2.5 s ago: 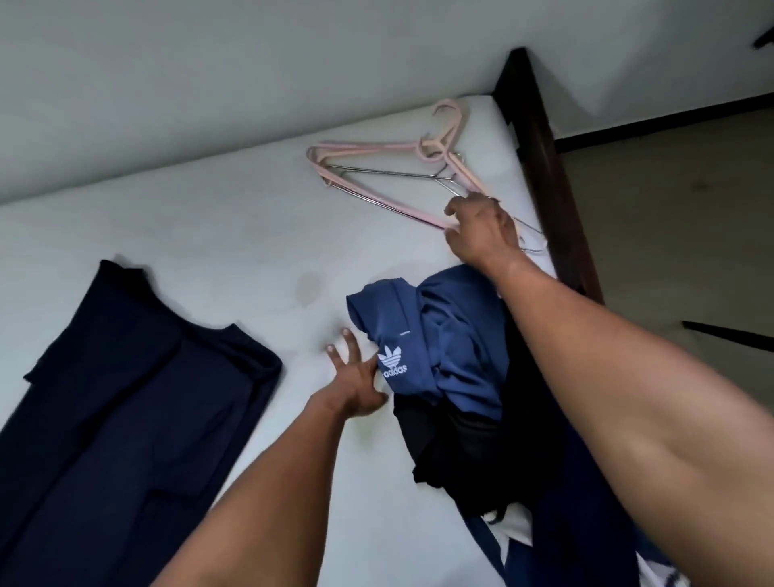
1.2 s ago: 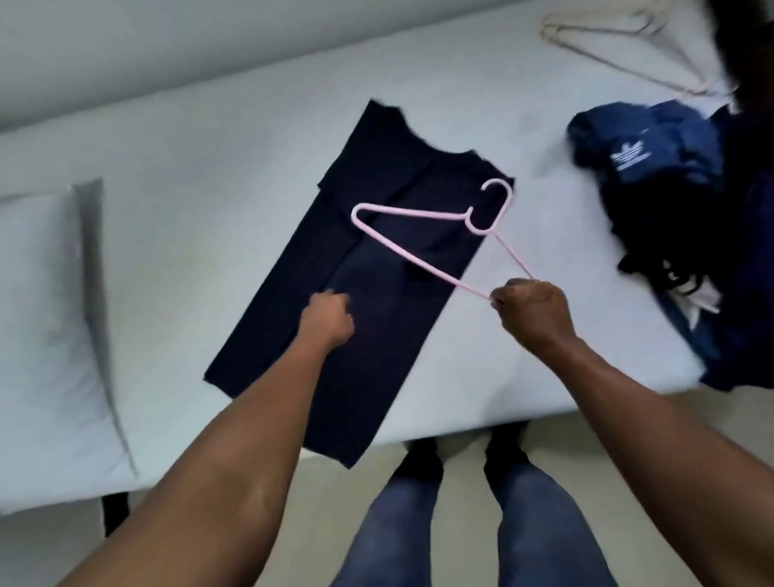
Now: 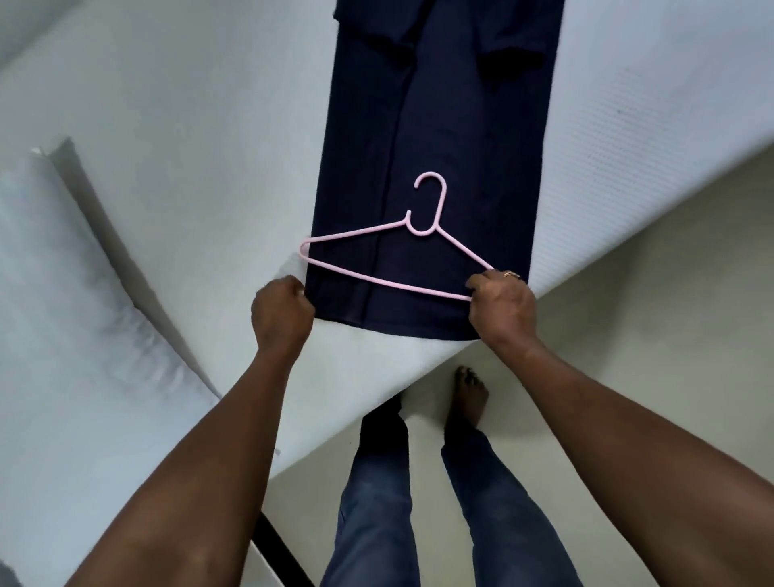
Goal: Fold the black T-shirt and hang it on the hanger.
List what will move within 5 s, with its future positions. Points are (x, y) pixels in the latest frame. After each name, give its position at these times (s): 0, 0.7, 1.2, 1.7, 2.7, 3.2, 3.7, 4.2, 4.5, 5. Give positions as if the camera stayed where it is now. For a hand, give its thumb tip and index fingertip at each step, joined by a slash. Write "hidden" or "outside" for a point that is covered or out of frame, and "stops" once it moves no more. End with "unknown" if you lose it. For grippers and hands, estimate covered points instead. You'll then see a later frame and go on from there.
pink plastic hanger: (411, 252) (423, 246) (426, 237) (428, 213) (458, 235) (415, 267) (410, 317) stops
navy T-shirt with white text print: (433, 145) (433, 145) (435, 110) (433, 108) (443, 100) (443, 99) (426, 131) (435, 122) (435, 122) (439, 93)
left hand: (292, 301)/(301, 299) (312, 283)/(294, 271) (325, 250)/(331, 250) (377, 200)/(373, 200) (447, 214)/(432, 230) (442, 268)/(448, 284) (413, 358)/(421, 366) (361, 328)/(370, 316) (327, 236)/(299, 211) (315, 227)/(317, 222)
right hand: (489, 302)/(477, 296) (525, 303)/(535, 297) (528, 273)/(541, 272) (492, 265)/(498, 248) (444, 295)/(488, 240) (474, 337)/(457, 340) (413, 279)/(393, 252) (363, 188)/(369, 192) (496, 200)/(510, 203) (514, 244)/(518, 240)

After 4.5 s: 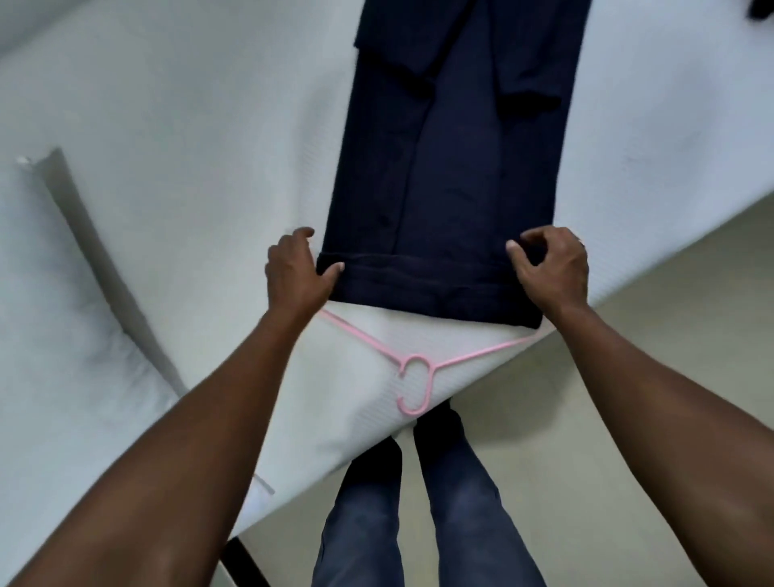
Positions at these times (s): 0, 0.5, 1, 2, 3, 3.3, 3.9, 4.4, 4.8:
pink plastic hanger: (418, 353) (418, 353) (418, 353) (418, 353) (433, 224) (437, 216) (442, 202) hidden hidden
navy T-shirt with white text print: (453, 151) (459, 130) (468, 96) (455, 81) (467, 51) (467, 51) (467, 51) outside (677, 175)
left hand: (337, 267)/(309, 240) (326, 258)/(328, 253) (336, 83)/(367, 73) outside (341, 132)/(340, 123) (342, 150)/(322, 118) (371, 241)/(356, 201) unknown
right hand: (513, 242)/(525, 243) (528, 285)/(533, 281) (598, 148)/(600, 131) outside (572, 163)/(567, 159) (578, 182)/(577, 169) (442, 257)/(436, 265) unknown

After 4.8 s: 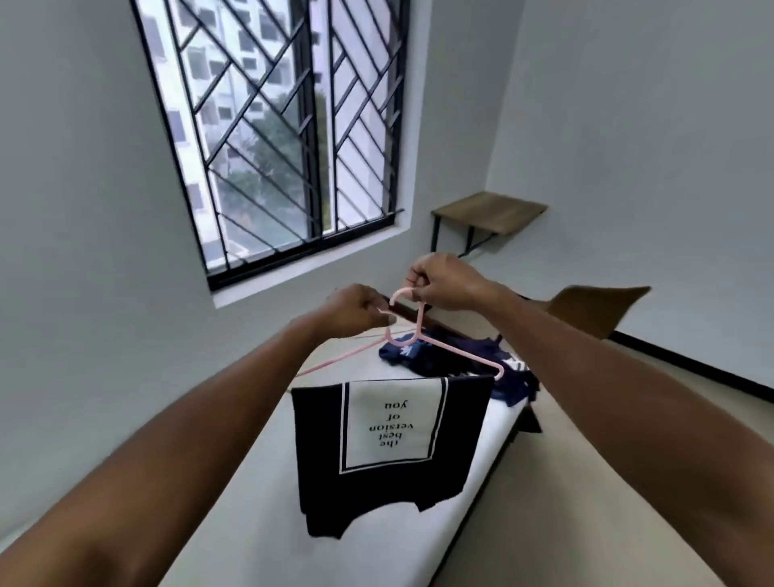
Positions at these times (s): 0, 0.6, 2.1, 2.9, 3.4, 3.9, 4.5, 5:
pink plastic hanger: (405, 344) outside hidden hidden hidden hidden hidden hidden
navy T-shirt with white text print: (389, 445) (642, 481) hidden hidden hidden hidden hidden hidden
left hand: (392, 317)/(385, 313) outside unknown
right hand: (404, 294)/(409, 292) outside unknown

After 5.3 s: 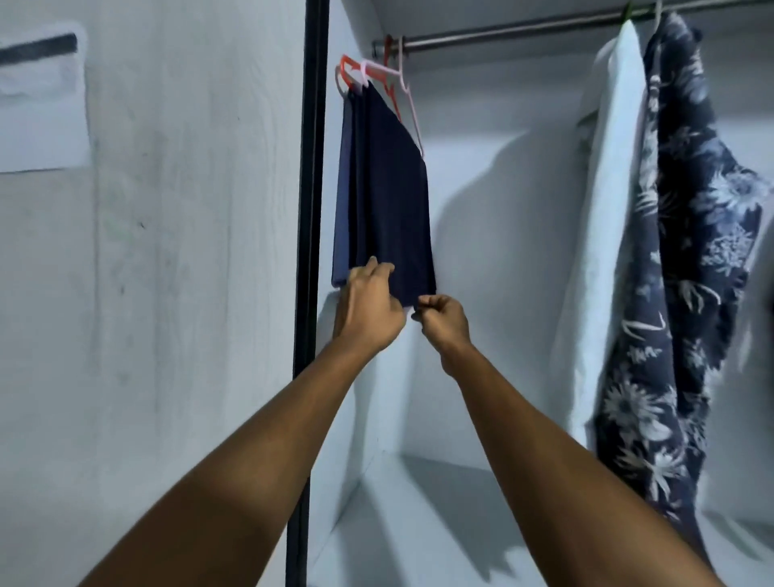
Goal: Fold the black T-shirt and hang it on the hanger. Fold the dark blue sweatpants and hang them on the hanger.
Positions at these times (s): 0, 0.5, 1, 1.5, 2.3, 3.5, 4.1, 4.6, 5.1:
left hand: (383, 301)/(387, 269) outside unknown
right hand: (421, 319)/(417, 305) outside/(441, 573) unknown

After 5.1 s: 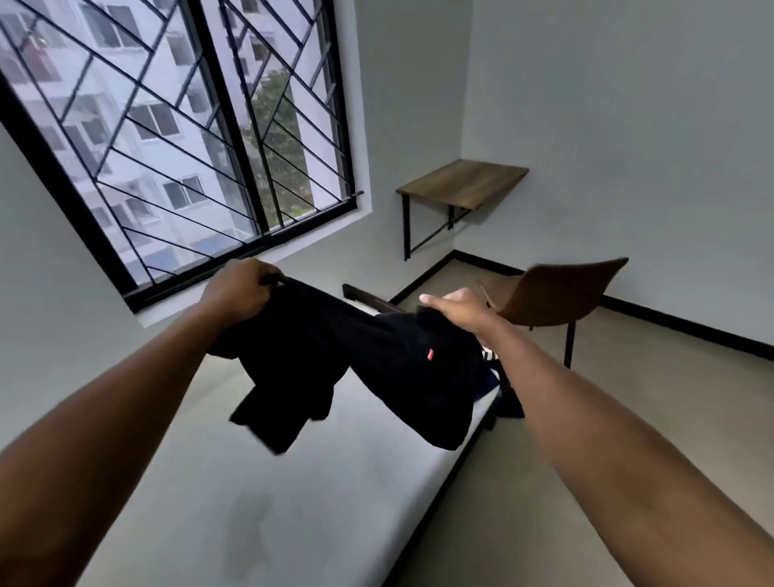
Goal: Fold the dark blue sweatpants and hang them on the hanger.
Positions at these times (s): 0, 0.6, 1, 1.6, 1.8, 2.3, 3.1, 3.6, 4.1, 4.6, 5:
black T-shirt: (345, 357) (347, 467) outside (204, 540) (223, 492) (248, 465) (261, 450) (287, 507) (240, 493) (213, 482) (263, 484)
left hand: (276, 284)/(287, 281) (321, 362)/(323, 336) (187, 377)/(189, 394) (201, 435)/(198, 428) (141, 444)/(138, 460) (105, 423)/(91, 415) (123, 435)/(131, 375) (159, 334)/(173, 351) (126, 280)/(129, 305) (37, 261)/(18, 301) (48, 358)/(60, 352)
right hand: (421, 299)/(442, 318) (288, 269)/(284, 268) (141, 363)/(208, 347) (211, 346)/(244, 355) (247, 257)/(232, 274) (399, 217)/(388, 245) (279, 230)/(290, 241) (210, 387)/(234, 359) (381, 376)/(376, 395) (355, 441)/(372, 428) (387, 396)/(392, 419)

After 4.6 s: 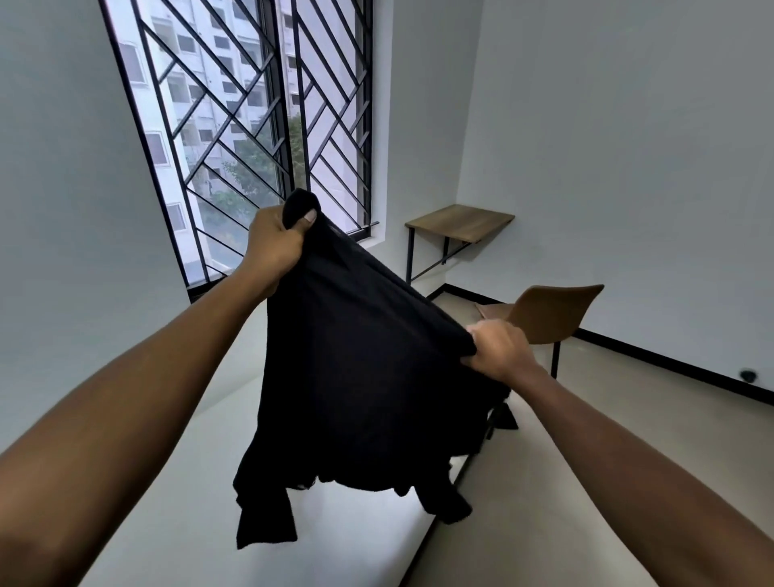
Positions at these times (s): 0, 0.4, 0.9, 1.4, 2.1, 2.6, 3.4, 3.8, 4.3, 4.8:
black T-shirt: (363, 381) (389, 392) (358, 461) (339, 355) (299, 343) (294, 471) (296, 475) (292, 484) (296, 458) (302, 467)
left hand: (312, 210)/(304, 231) (268, 282)/(282, 278) (269, 419)/(263, 409) (257, 303)/(258, 301) (196, 374)/(204, 368) outside outside outside (302, 487)/(299, 493) (342, 450)/(339, 441)
right hand: (459, 358)/(470, 350) (479, 330)/(482, 345) (467, 392)/(464, 387) (416, 293)/(409, 290) (386, 353)/(381, 347) outside (372, 580)/(378, 583) outside (380, 494)/(380, 502) (386, 418)/(392, 428)

